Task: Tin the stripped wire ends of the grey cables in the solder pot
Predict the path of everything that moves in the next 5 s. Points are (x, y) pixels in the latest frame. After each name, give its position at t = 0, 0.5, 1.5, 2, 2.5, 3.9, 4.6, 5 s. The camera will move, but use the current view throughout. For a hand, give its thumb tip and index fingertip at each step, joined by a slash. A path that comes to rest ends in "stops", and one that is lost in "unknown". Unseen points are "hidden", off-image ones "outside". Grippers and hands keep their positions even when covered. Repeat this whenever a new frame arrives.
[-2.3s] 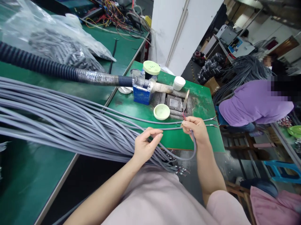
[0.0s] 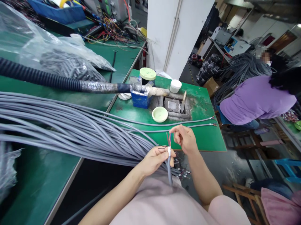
grey cable with stripped wire ends: (169, 167) (170, 166) (169, 162) (167, 159) (167, 156) (184, 161) (181, 165) (174, 163)
left hand: (169, 154)/(174, 157) (172, 154)/(175, 158) (166, 146)/(170, 149) (164, 142)/(167, 146) (161, 138)/(164, 141) (180, 149)/(177, 152) (180, 152)/(180, 155) (173, 151)/(176, 154)
right hand: (174, 128)/(170, 134) (177, 126)/(177, 137) (175, 139)/(171, 142) (174, 149)/(166, 146) (167, 149)/(159, 145) (182, 136)/(184, 133) (177, 140)/(178, 139) (176, 135)/(180, 131)

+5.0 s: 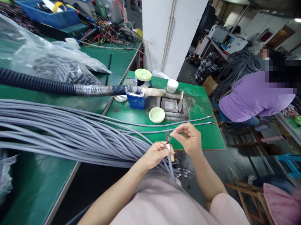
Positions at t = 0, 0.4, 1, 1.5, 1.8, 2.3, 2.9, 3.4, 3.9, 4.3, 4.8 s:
grey cable with stripped wire ends: (170, 164) (169, 164) (170, 163) (169, 164) (168, 163) (167, 158) (192, 133) (184, 129) (182, 128) (188, 112) (176, 108)
left hand: (170, 152)/(173, 154) (169, 151)/(172, 154) (169, 151)/(173, 154) (168, 152)/(172, 154) (168, 151)/(172, 154) (163, 142)/(167, 145) (141, 131)/(142, 128) (141, 132)/(143, 129) (141, 131)/(143, 129) (139, 131)/(138, 126) (139, 132)/(138, 127)
right hand: (172, 135)/(176, 131) (170, 132)/(173, 131) (168, 134)/(171, 127) (166, 136)/(168, 123) (168, 132)/(169, 123) (175, 144)/(167, 143) (174, 109)/(170, 108) (163, 107)/(160, 108) (160, 107)/(158, 109) (176, 94)/(174, 95) (177, 91)/(176, 94)

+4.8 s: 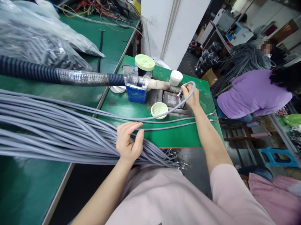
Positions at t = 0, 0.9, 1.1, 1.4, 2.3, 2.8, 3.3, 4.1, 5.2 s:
grey cable with stripped wire ends: (180, 104) (198, 164) (189, 174) (185, 180) (184, 179) (183, 179) (182, 180) (186, 169) hidden
grey cable with stripped wire ends: (174, 127) (174, 127) (174, 127) (174, 127) (174, 127) (174, 127) (174, 127) (177, 126) (178, 169)
left hand: (142, 131)/(141, 126) (167, 141)/(171, 136) (178, 148)/(180, 146) (177, 151)/(179, 151) (175, 149)/(178, 155) (173, 147)/(177, 152) (175, 147)/(176, 155) (169, 136)/(169, 129) (178, 152)/(177, 156)
right hand: (183, 86)/(181, 89) (189, 149)/(186, 145) (188, 163)/(179, 161) (186, 168)/(177, 167) (185, 168)/(176, 168) (184, 167)/(176, 167) (183, 168)/(175, 167) (202, 170)/(195, 168) (175, 169)/(171, 174)

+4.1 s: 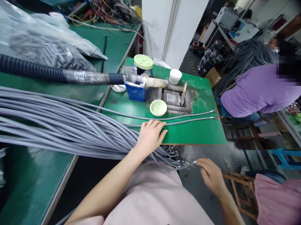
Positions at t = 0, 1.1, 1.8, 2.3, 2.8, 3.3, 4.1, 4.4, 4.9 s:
grey cable with stripped wire ends: (176, 123) (177, 166) (178, 173) (178, 174) (179, 167) (179, 165) (178, 157) (186, 139) (184, 135)
left hand: (167, 131)/(167, 125) (174, 146)/(174, 150) (166, 142)/(167, 140) (166, 143)/(165, 144) (168, 141)/(168, 142) (171, 140)/(168, 142) (170, 137)/(169, 137) (158, 132)/(160, 130) (158, 131)/(160, 130)
right hand: (202, 167)/(195, 165) (172, 164)/(169, 169) (173, 159)/(170, 166) (172, 158)/(169, 166) (173, 152)/(166, 153) (169, 150)/(169, 135) (172, 130)/(170, 132) (166, 106)/(171, 113) (159, 106)/(162, 109)

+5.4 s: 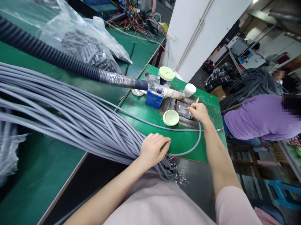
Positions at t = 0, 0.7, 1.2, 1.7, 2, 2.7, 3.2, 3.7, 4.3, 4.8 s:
grey cable with stripped wire ends: (197, 144) (194, 142) (196, 142) (203, 168) (204, 176) (193, 177) (193, 178) (190, 179) (185, 172) (187, 178)
left hand: (169, 143)/(171, 141) (168, 142)/(170, 141) (168, 142)/(170, 141) (186, 143)/(185, 144) (197, 150)/(195, 148) (183, 142)/(184, 147) (185, 150)/(187, 149) (187, 156)/(189, 154) (182, 158)/(184, 160) (182, 160)/(184, 163)
right hand: (189, 108)/(191, 113) (188, 109)/(189, 112) (189, 109)/(191, 113) (193, 132)/(195, 140) (196, 142)/(196, 149) (187, 165)/(182, 169) (190, 153)/(188, 158) (189, 143)/(186, 147) (200, 137)/(196, 141) (180, 150)/(174, 153)

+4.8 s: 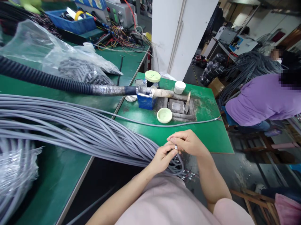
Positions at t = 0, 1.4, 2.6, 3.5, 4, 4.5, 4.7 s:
grey cable with stripped wire ends: (182, 164) (179, 160) (182, 163) (186, 167) (186, 167) (198, 162) (201, 155)
left hand: (177, 151)/(180, 154) (170, 142)/(174, 142) (176, 142)/(178, 144) (165, 131)/(165, 135) (166, 132)/(166, 135) (163, 134)/(165, 134) (153, 133)/(154, 132)
right hand: (171, 140)/(167, 144) (182, 145)/(178, 142) (183, 148)/(180, 143) (177, 158)/(175, 151) (177, 157)/(175, 151) (185, 142)/(182, 136) (184, 128)/(181, 124)

